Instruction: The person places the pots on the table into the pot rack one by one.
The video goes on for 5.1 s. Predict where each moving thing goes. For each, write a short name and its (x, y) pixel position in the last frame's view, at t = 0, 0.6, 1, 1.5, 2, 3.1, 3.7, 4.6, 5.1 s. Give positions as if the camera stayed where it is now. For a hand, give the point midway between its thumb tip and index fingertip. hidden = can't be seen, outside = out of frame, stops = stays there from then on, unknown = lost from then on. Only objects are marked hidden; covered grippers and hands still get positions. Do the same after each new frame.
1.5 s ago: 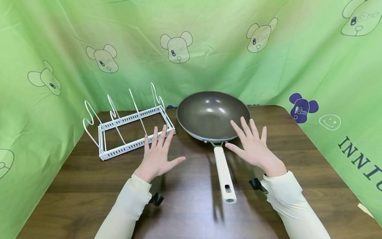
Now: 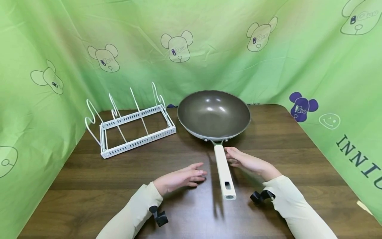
white wok with dark interior and cream handle: (214, 118) (214, 118) (214, 118) (215, 119) (215, 119) (221, 106) (221, 97) (221, 86) (223, 84)
left hand: (212, 168) (238, 173) (244, 170) (242, 173) (242, 173) (240, 178) (239, 179) (234, 176) (229, 178)
right hand: (235, 149) (226, 146) (223, 143) (222, 146) (224, 148) (225, 147) (224, 141) (226, 133) (224, 134)

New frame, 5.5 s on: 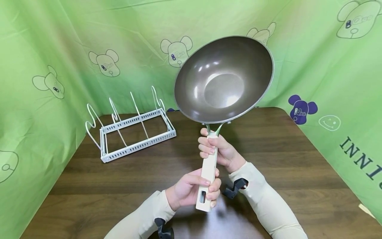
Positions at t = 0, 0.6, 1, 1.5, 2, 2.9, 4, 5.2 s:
white wok with dark interior and cream handle: (223, 84) (210, 81) (208, 76) (205, 69) (195, 66) (173, 70) (153, 79) (144, 89)
left hand: (223, 181) (218, 185) (211, 184) (204, 185) (199, 187) (188, 190) (176, 194) (171, 189)
right hand: (217, 138) (207, 142) (203, 142) (198, 143) (191, 145) (177, 150) (162, 160) (157, 155)

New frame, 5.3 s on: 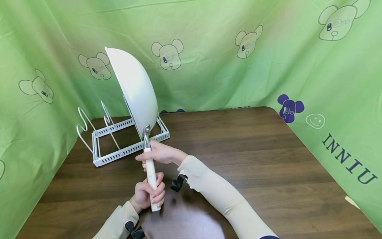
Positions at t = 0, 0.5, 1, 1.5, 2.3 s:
white wok with dark interior and cream handle: (137, 94) (138, 98) (139, 103) stops

